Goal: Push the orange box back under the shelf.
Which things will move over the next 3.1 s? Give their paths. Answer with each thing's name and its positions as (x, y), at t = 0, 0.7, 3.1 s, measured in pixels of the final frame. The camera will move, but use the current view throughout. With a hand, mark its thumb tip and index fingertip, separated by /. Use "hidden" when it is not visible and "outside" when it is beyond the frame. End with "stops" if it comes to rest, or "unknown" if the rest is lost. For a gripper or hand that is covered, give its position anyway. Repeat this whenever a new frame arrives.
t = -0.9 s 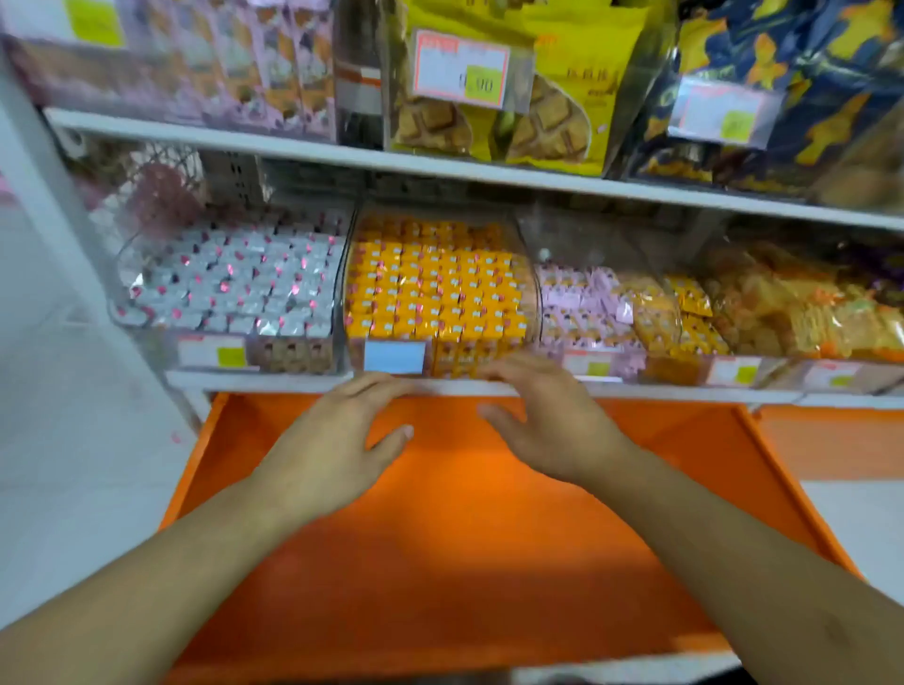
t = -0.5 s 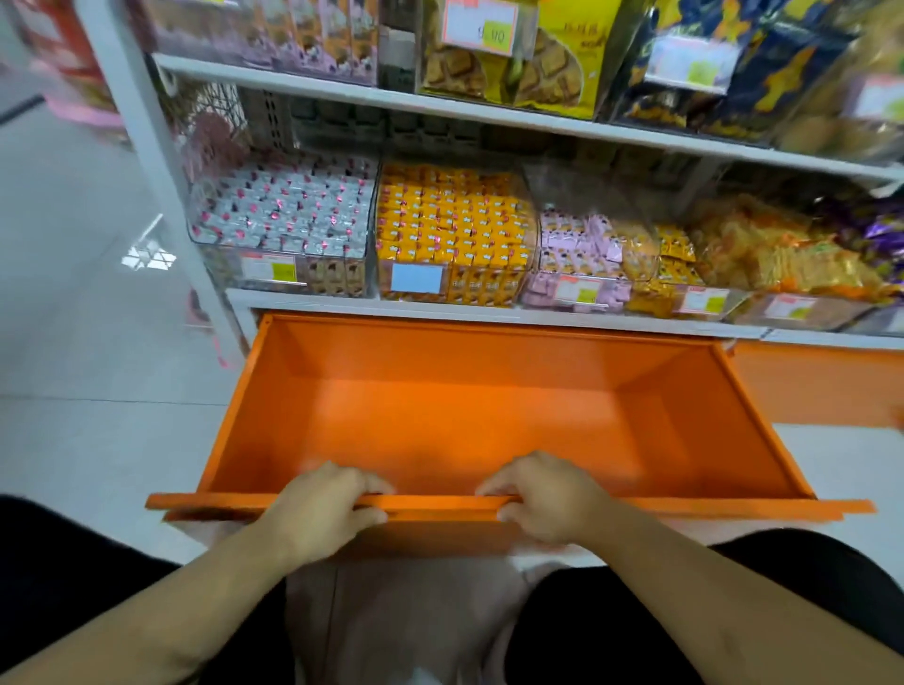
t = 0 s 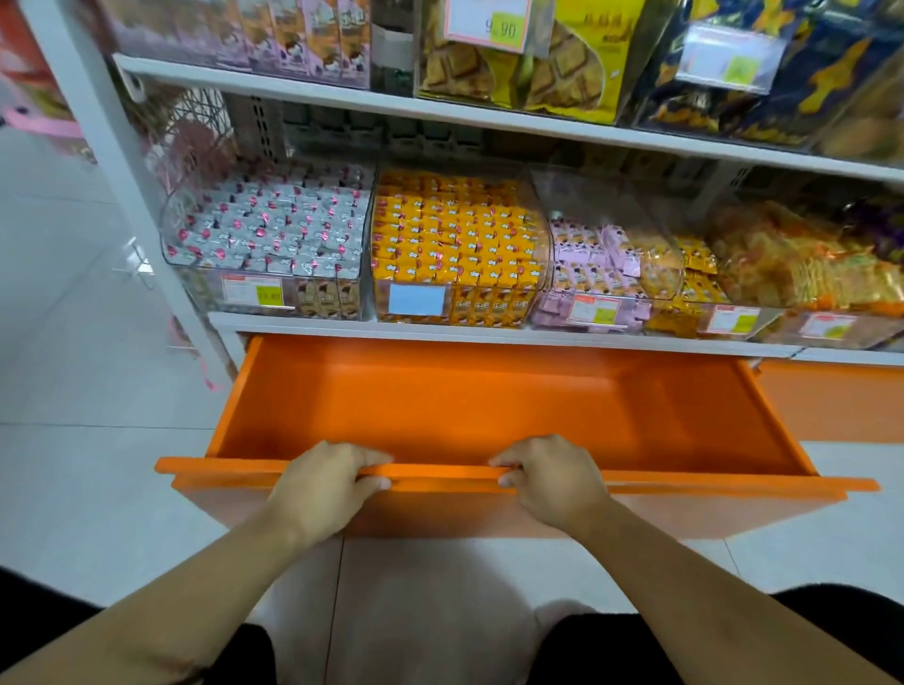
orange drawer box: (506, 431) (494, 397) (504, 381)
left hand: (391, 474)/(396, 451) (375, 438)/(365, 387) (413, 376)/(398, 346)
right hand: (500, 467)/(487, 454) (548, 424)/(607, 410) (645, 373)/(647, 368)

